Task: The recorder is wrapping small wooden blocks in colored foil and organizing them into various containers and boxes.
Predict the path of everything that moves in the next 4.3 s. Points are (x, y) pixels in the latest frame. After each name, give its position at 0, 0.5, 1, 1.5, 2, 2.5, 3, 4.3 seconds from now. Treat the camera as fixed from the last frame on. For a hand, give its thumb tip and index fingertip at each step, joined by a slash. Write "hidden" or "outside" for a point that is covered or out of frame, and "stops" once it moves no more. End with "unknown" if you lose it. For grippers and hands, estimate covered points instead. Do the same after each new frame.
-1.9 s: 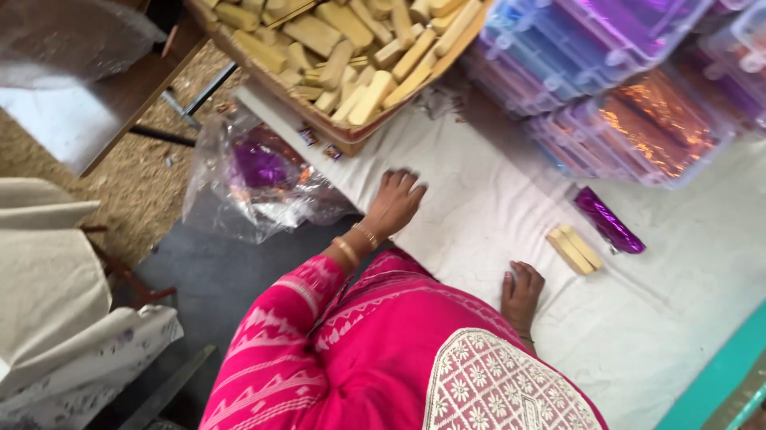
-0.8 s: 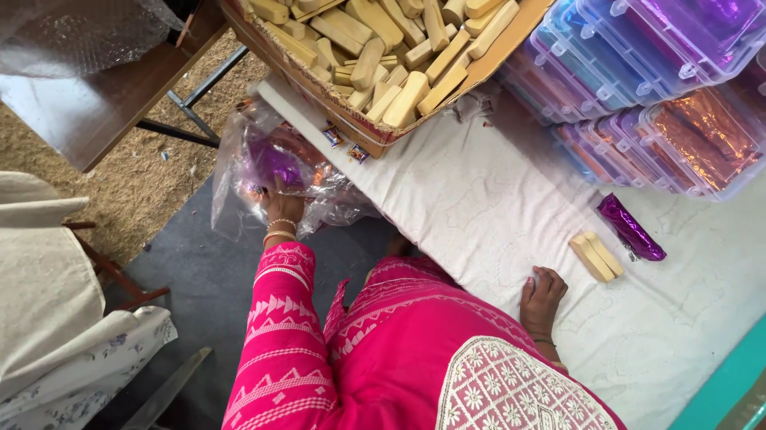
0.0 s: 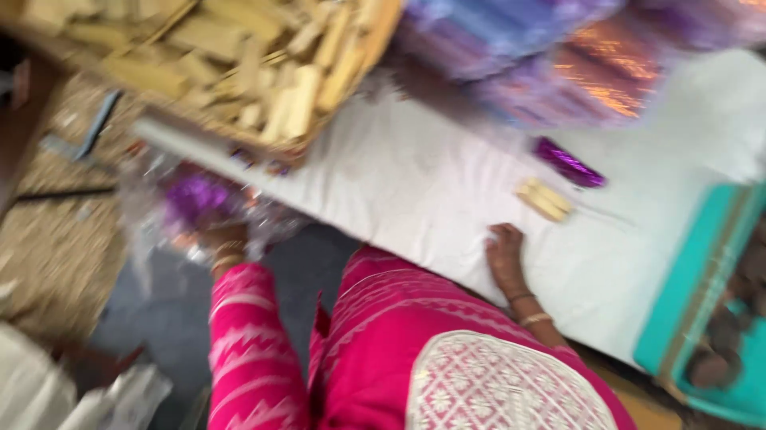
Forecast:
purple foil sheet: (197, 199) (184, 199) (183, 192) (195, 260) (697, 278) (678, 290) (617, 257) (593, 226)
small stack of wooden blocks: (545, 199) (545, 199) (545, 199) (545, 199) (545, 199) (545, 199) (545, 199) (550, 250)
left hand: (238, 222)/(237, 229) (240, 209)/(216, 203) (211, 211)/(198, 200) (167, 269)/(163, 247) (486, 238)/(506, 220) (533, 236)/(544, 234) (506, 234)/(511, 213) (505, 253)/(519, 216)
right hand: (487, 243)/(491, 228) (489, 240)/(494, 227) (490, 239)/(494, 227) (459, 266)/(455, 253) (533, 252)/(514, 238) (568, 259)/(564, 236) (533, 246)/(551, 231) (559, 271)/(581, 263)

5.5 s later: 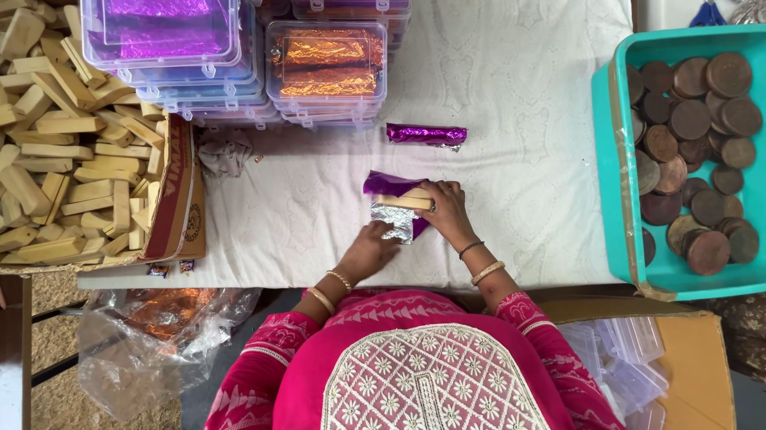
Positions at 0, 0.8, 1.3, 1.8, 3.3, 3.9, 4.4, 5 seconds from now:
purple foil sheet: (394, 208) (405, 206) (409, 209) (413, 215) (409, 207) stops
left hand: (396, 257)/(401, 241) (394, 180)/(394, 173) (387, 222)/(390, 214) (403, 214)/(404, 187) (392, 208)/(391, 173) (388, 214)/(391, 181) (383, 216)/(379, 181) (390, 213)/(391, 180)
right hand: (416, 213)/(421, 185) (414, 197)/(432, 156) (443, 216)/(429, 202) (440, 226)/(425, 216) (421, 202)/(412, 182) (422, 214)/(410, 192) (424, 214)/(414, 187) (422, 213)/(415, 186)

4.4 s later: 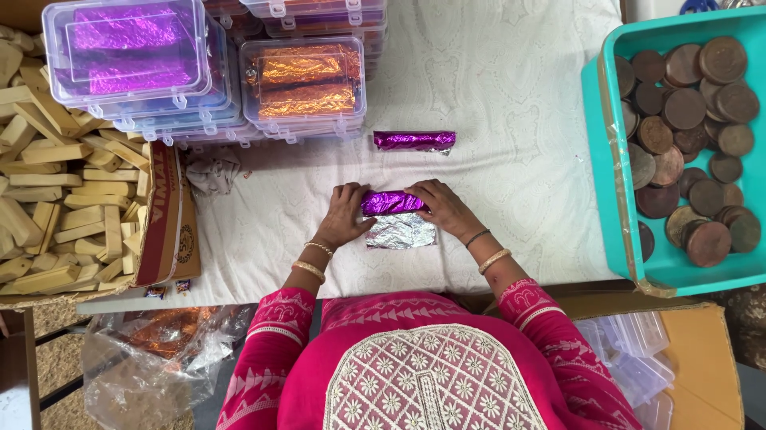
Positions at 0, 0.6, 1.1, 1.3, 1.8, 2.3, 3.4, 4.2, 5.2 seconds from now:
purple foil sheet: (399, 214) (400, 214) (401, 213) (400, 207) (391, 200) (393, 203) (407, 197) (405, 198) (398, 201)
left hand: (375, 220)/(369, 185) (383, 216)/(382, 183) (383, 215)/(383, 184) (381, 217)/(382, 186) (379, 216)/(381, 187) (378, 198)/(377, 191) (398, 211)/(404, 188) (397, 213)/(404, 186) (392, 212)/(396, 185)
right hand: (416, 215)/(405, 189) (415, 214)/(406, 189) (412, 248)/(410, 234) (413, 234)/(411, 226) (409, 206)/(410, 202) (409, 192)/(409, 188) (430, 179)/(428, 178) (419, 185)/(424, 186) (402, 218)/(401, 193)

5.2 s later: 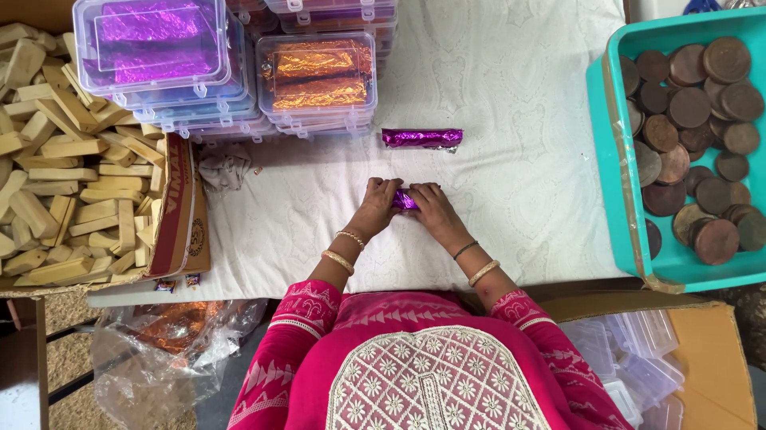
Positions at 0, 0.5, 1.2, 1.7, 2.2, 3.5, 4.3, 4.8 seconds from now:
left hand: (399, 211)/(403, 183) (377, 196)/(365, 191) (394, 209)/(389, 186) (393, 211)/(392, 187) (388, 198)/(385, 191) (404, 210)/(408, 185) (405, 212)/(400, 194) (388, 206)/(390, 196)
right hand: (409, 216)/(408, 191) (408, 217)/(405, 189) (407, 221)/(405, 188) (410, 204)/(414, 195) (409, 196)/(414, 192) (418, 245)/(417, 238) (410, 210)/(413, 206) (412, 199)/(416, 195)

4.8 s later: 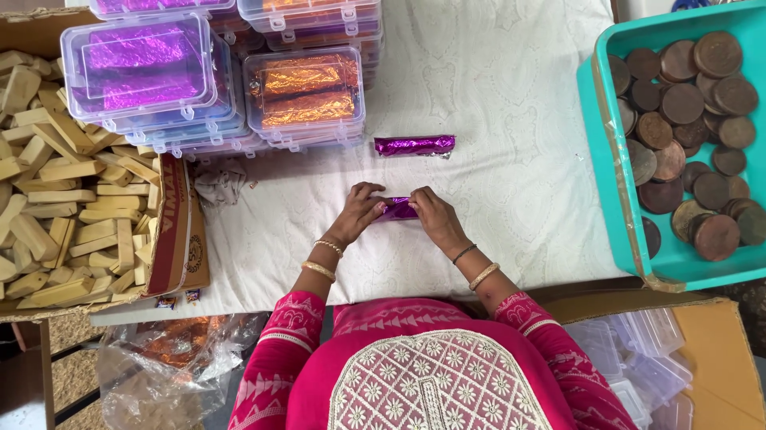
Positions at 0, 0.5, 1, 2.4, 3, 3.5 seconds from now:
left hand: (387, 212)/(388, 203) (384, 205)/(380, 198) (378, 197)/(376, 190) (398, 220)/(399, 196) (390, 223)/(388, 193) (387, 220)/(391, 196)
right hand: (410, 204)/(414, 201) (409, 199)/(409, 196) (408, 197)/(408, 189) (409, 223)/(406, 194) stops

